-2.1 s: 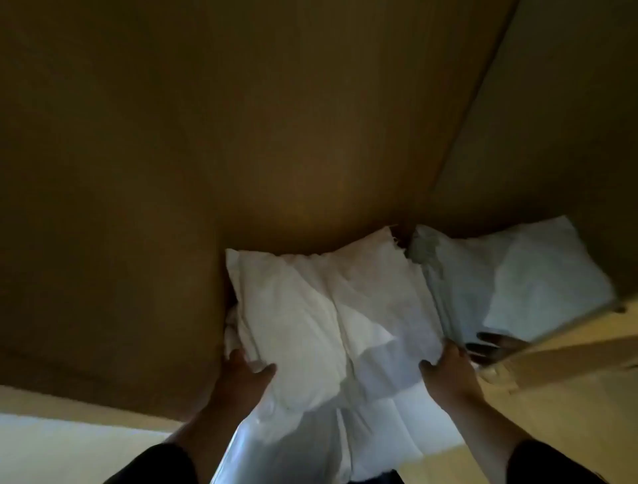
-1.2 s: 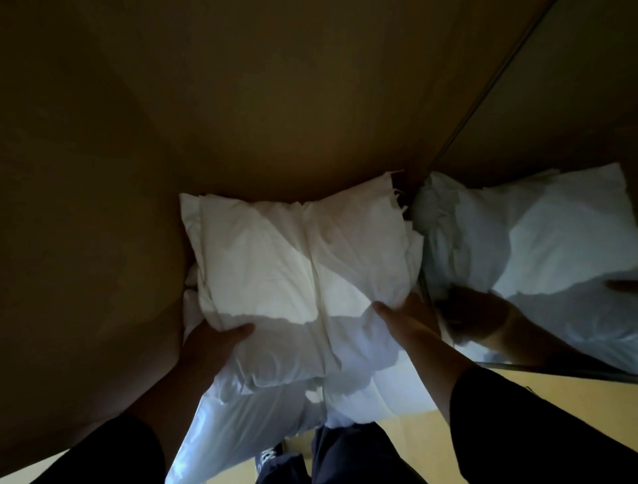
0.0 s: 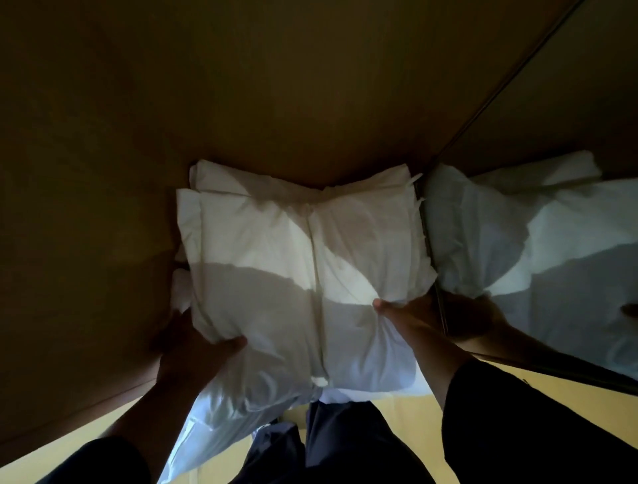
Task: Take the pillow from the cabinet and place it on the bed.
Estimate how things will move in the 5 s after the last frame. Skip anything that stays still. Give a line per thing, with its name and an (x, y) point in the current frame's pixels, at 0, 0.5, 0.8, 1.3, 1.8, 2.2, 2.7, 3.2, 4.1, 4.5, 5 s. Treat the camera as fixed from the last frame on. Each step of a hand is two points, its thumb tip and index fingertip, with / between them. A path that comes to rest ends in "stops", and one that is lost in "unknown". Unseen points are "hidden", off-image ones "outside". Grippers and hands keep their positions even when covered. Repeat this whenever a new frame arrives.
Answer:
white pillow with ties: (307, 291) (312, 286) (311, 278) (312, 274) (313, 273) (307, 278) (309, 385) outside outside outside outside
white quilt: (234, 429) (225, 429) (238, 424) (257, 419) (252, 415) (259, 417) outside outside outside outside outside
left hand: (249, 341)/(191, 309) (241, 335)/(191, 316) (254, 325)/(210, 306) (259, 312)/(230, 299) (258, 310)/(225, 301) (256, 303)/(225, 297) (210, 411)/(185, 413) outside outside unknown
right hand: (371, 300)/(431, 290) (375, 301)/(414, 295) (374, 290)/(413, 291) (356, 290)/(394, 279) (364, 285)/(402, 283) (355, 283)/(376, 272) (374, 392)/(409, 352) outside outside outside outside

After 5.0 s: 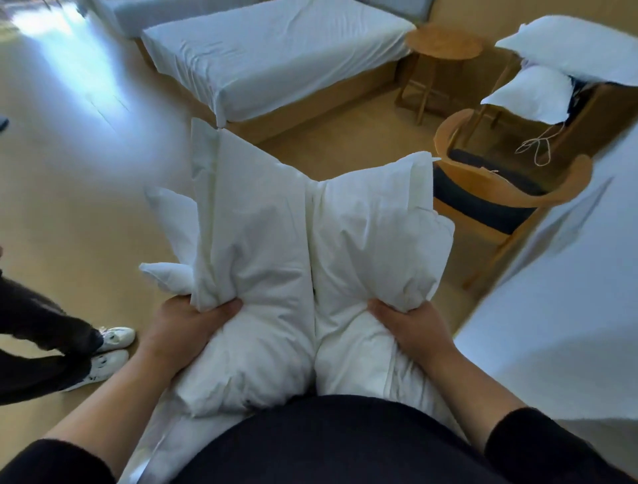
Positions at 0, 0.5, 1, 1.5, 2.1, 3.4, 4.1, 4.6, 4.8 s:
white pillow with ties: (312, 279) (254, 142) (222, 53) (191, 7) outside outside outside outside outside
white quilt: (189, 434) (171, 228) (164, 120) (153, 66) (136, 11) outside (182, 3) stops
left hand: (241, 300)/(222, 302) (201, 148)/(190, 149) (180, 53)/(170, 55) (159, 10)/(155, 16) outside outside outside outside outside
right hand: (371, 300)/(383, 295) (293, 154)/(307, 152) (256, 59)/(269, 60) (219, 9)/(229, 10) outside outside outside/(223, 0) outside outside

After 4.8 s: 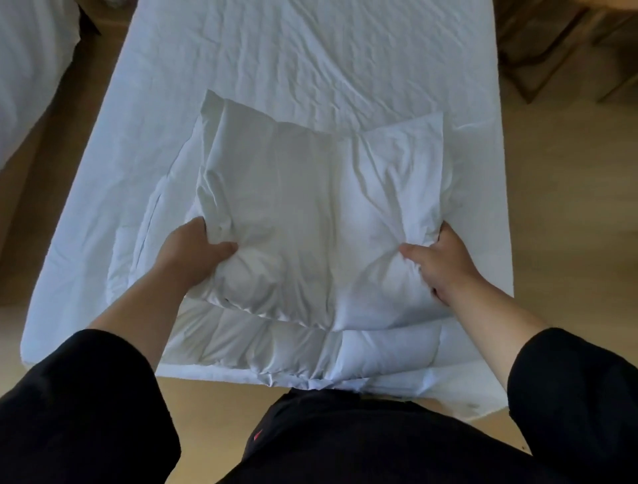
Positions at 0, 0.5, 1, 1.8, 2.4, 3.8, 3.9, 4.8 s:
white pillow with ties: (324, 220) (460, 245) outside outside (631, 80) outside stops
left hand: (234, 243)/(214, 233) (461, 256)/(467, 235) outside outside outside outside outside outside
right hand: (398, 245)/(412, 221) outside outside outside outside outside outside outside

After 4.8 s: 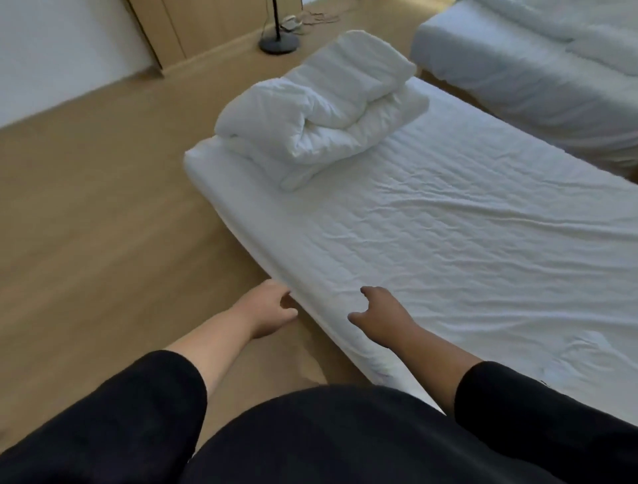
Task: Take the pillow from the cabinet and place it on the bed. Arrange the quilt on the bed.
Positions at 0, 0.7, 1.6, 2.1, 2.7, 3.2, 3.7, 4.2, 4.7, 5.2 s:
white quilt: (319, 110) (319, 110) (319, 110) (319, 110) (302, 95) (268, 45) (268, 48) (284, 78) (303, 106) (300, 100)
left hand: (297, 311)/(292, 292) (114, 289)/(110, 277) (25, 115)/(25, 116) (146, 89)/(146, 87) (238, 78)/(242, 83) outside/(243, 12) (235, 32)/(239, 32) (253, 72)/(254, 69) (274, 129)/(293, 107) (271, 100)/(269, 100)
right hand: (350, 312)/(363, 285) (168, 267)/(178, 242) (96, 117)/(97, 116) (207, 100)/(216, 107) (286, 108)/(294, 120) (206, 18)/(210, 13) (192, 26)/(202, 25) (251, 86)/(261, 96) (307, 133)/(323, 163) (306, 126)/(315, 132)

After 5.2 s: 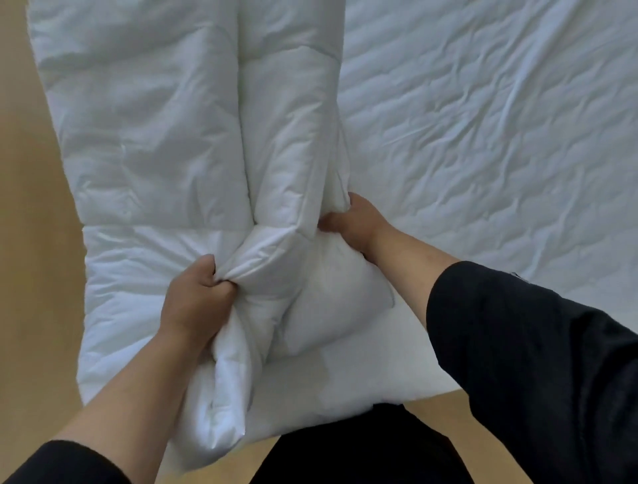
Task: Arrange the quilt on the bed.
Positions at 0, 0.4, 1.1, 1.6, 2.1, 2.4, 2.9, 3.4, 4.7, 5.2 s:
white quilt: (214, 200) (241, 148) (580, 165) (406, 228) (351, 252) (351, 252) (351, 252) (314, 251) (381, 284) (425, 274)
left hand: (225, 282)/(216, 284) (168, 210)/(173, 206) (549, 211)/(564, 203) (188, 391)/(182, 384) (130, 418)/(120, 398) (172, 380)/(168, 362) (177, 379)/(178, 363) (172, 375)/(174, 345) (446, 428)/(460, 381) outside
right hand: (317, 224)/(321, 207) outside outside (453, 188)/(490, 38) (165, 374)/(153, 307) (269, 324)/(273, 257) (304, 343)/(306, 322) (208, 365)/(240, 312) outside unknown

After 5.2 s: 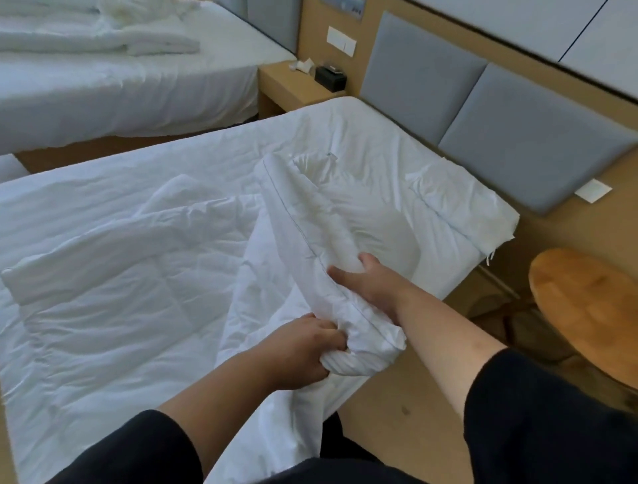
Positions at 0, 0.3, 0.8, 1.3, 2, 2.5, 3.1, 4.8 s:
white quilt: (249, 294) (237, 303) (249, 313) (240, 315) (287, 333) (280, 353) (248, 357) (161, 270)
left hand: (328, 359)/(348, 352) (339, 375)/(355, 365) (250, 366)/(247, 354) (222, 366)/(224, 364) (307, 398)/(305, 393) outside outside (138, 219)/(139, 230)
right hand: (325, 259)/(355, 249) (319, 284)/(354, 255) (319, 308)/(349, 272) (376, 308)/(378, 304) (448, 447)/(463, 441) (331, 449)/(368, 414) (148, 474)/(204, 423) (46, 242)/(94, 266)

